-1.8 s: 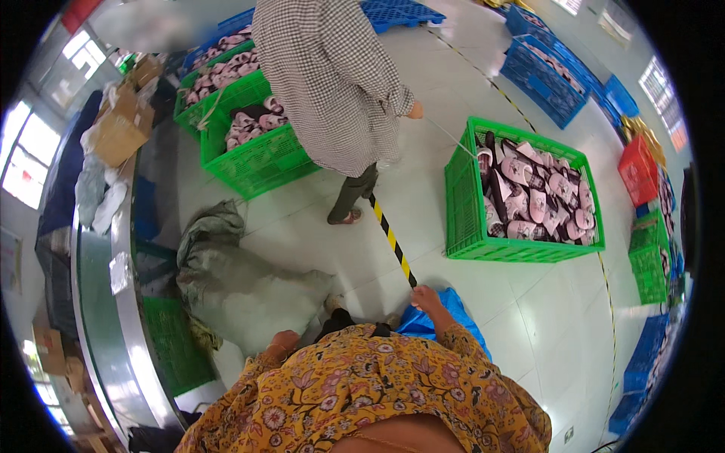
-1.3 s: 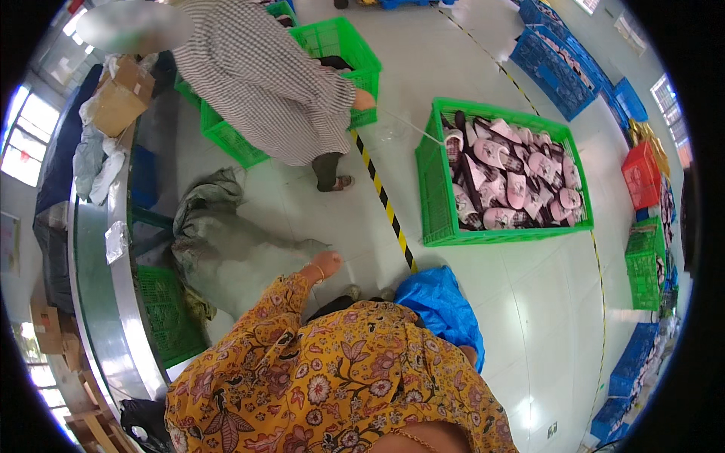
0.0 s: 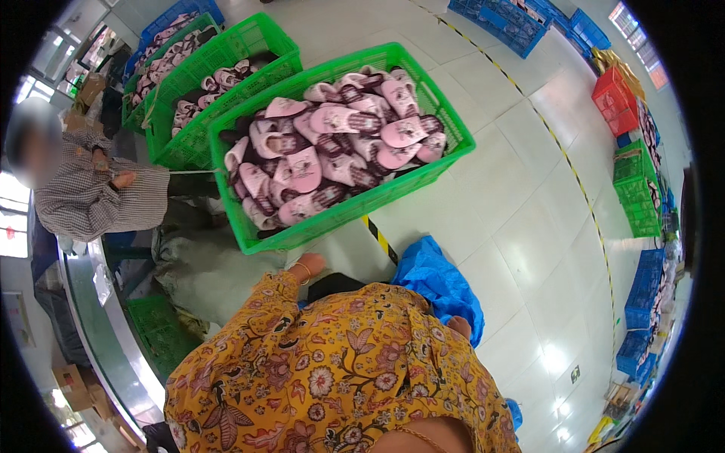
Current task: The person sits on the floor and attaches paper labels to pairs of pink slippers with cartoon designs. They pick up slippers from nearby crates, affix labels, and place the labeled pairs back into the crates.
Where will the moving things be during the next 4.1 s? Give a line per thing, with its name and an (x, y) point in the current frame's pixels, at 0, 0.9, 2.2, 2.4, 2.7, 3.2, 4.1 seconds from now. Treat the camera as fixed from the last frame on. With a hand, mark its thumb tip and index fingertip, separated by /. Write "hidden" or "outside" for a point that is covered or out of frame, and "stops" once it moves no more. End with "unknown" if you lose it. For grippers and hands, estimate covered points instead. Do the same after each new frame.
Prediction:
left hand: (320, 267)/(319, 270) (353, 184)/(349, 190) (374, 130)/(375, 131) (353, 93)/(352, 95) (325, 41)/(325, 47) (309, 32)/(309, 34) outside
right hand: (453, 320)/(450, 324) (465, 262)/(463, 268) (447, 65)/(446, 67) (462, 76)/(464, 78) (451, 64)/(455, 65) outside outside

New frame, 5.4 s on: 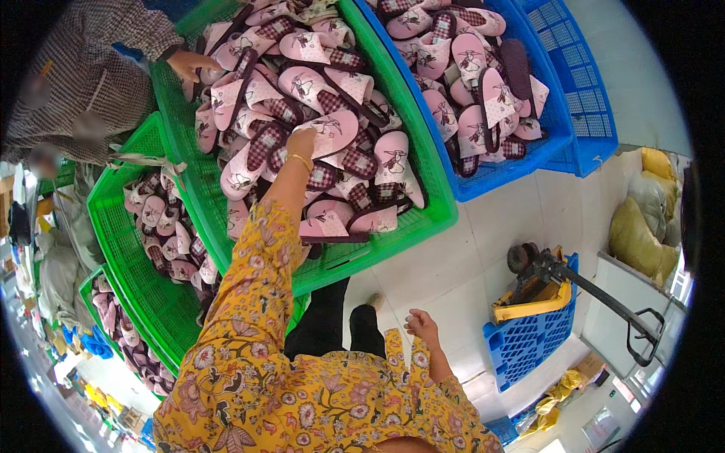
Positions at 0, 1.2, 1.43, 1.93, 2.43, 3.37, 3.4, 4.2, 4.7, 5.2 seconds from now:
pink slipper with purple sole: (321, 137) (330, 210) (330, 208) (328, 205) (329, 205) (329, 209) (329, 209) (312, 167) (311, 124) hidden
left hand: (312, 128)/(311, 134) (322, 185)/(336, 175) (321, 184)/(335, 174) (323, 183)/(335, 174) (322, 180)/(333, 173) (323, 185)/(333, 179) (323, 185)/(333, 179) (290, 165)/(295, 161) (300, 164)/(287, 147) (300, 227)/(295, 211)
right hand: (411, 317)/(410, 312) (370, 245)/(383, 187) (370, 247)/(384, 190) (367, 247)/(383, 190) (369, 246)/(384, 191) (366, 256)/(382, 201) (366, 256)/(382, 201) (392, 248)/(409, 223) (407, 286)/(413, 280) (408, 312)/(413, 307)

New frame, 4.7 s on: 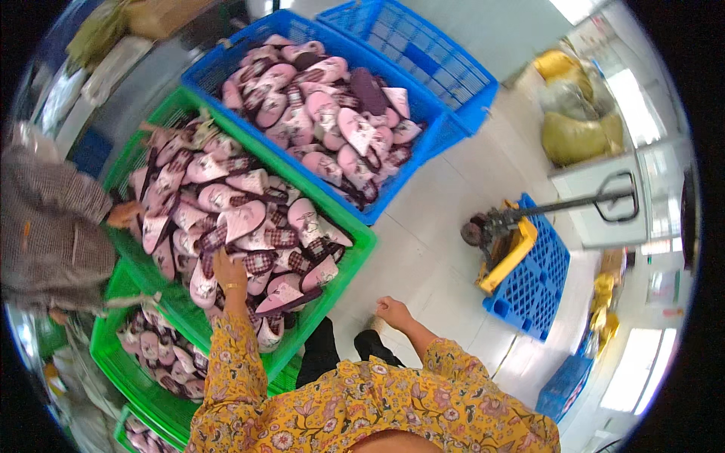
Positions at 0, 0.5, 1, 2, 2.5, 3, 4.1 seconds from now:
left hand: (239, 259)/(224, 250) (267, 309)/(257, 298) (336, 313)/(332, 308) (494, 334)/(491, 331) (478, 388)/(476, 384) (502, 437)/(501, 434) outside
right hand: (374, 311)/(378, 303) (395, 331)/(397, 325) (435, 384)/(436, 383) (361, 442)/(356, 444) outside outside outside

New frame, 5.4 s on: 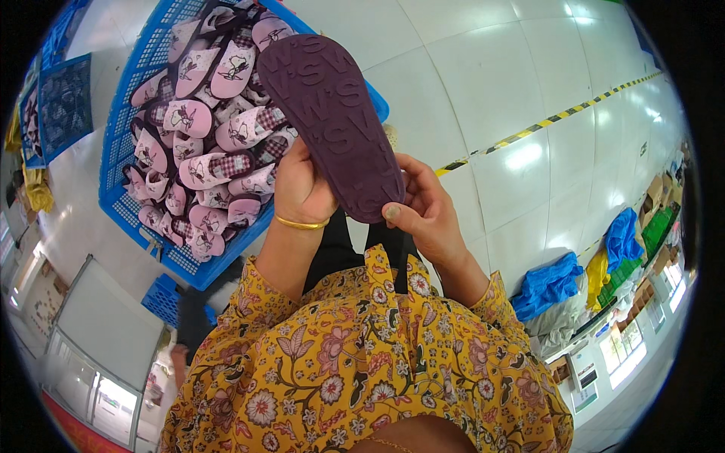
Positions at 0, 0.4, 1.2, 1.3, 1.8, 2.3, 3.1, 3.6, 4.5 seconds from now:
pink slipper with purple sole: (332, 127) (329, 129) (329, 132) (329, 131) (328, 129) (318, 122) (274, 74) hidden hidden
right hand: (387, 208)/(390, 159) (380, 213)/(386, 163) (380, 218)/(387, 167) (381, 218)/(387, 166) (384, 215)/(390, 164) (379, 204)/(388, 156) (484, 190)/(487, 187) (508, 130)/(510, 128) (581, 75)/(583, 77)

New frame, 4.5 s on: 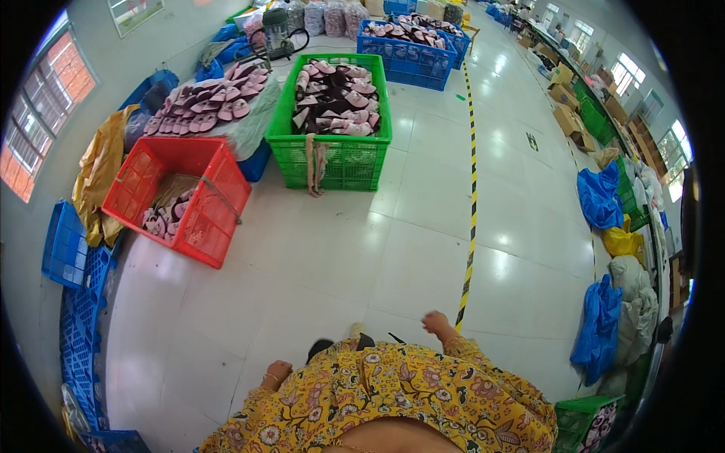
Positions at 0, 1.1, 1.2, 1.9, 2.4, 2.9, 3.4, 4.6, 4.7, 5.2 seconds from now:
left hand: (290, 370)/(288, 368) (375, 151)/(371, 156) (378, 148)/(374, 153) (371, 74)/(370, 77) (375, 80)/(375, 84) (356, 60)/(358, 62) (319, 57)/(320, 59) (278, 75)/(280, 76) (286, 77)/(288, 78) (291, 79)/(294, 77)
right hand: (422, 327)/(425, 323) (475, 162)/(477, 165) (467, 137)/(467, 140) (458, 110)/(457, 111) (410, 54)/(410, 56) (401, 57)/(402, 57) (352, 53)/(353, 52) (253, 64)/(254, 63) (249, 67)/(250, 67) (226, 79)/(227, 78)

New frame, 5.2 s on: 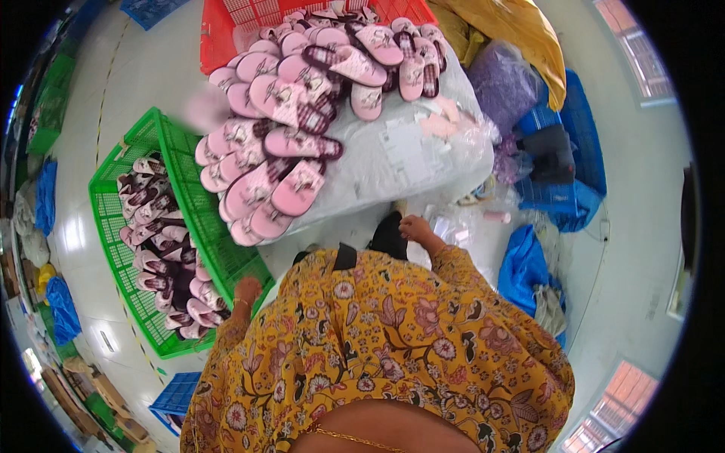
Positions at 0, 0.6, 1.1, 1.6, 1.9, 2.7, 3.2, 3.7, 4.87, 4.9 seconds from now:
pink paper label: (439, 126) (439, 126) (439, 126) (439, 126) (439, 126) (439, 126) (439, 126) (422, 112) (403, 176) (402, 177)
left hand: (258, 283)/(258, 290) (350, 268)/(347, 264) (389, 277)/(380, 275) (385, 274)/(380, 273) (387, 263)/(384, 263) (364, 227)/(358, 229) (364, 224)/(359, 226) (365, 228)/(360, 229) (398, 174)/(396, 176) (398, 174)/(397, 177)
right hand: (400, 227)/(402, 230) (432, 226)/(433, 220) (430, 217)/(429, 206) (442, 208)/(442, 198) (441, 198)/(443, 187) (462, 282)/(435, 266) (438, 129)/(438, 122) (429, 124)/(430, 109) (476, 181)/(481, 174) (476, 179)/(481, 172)

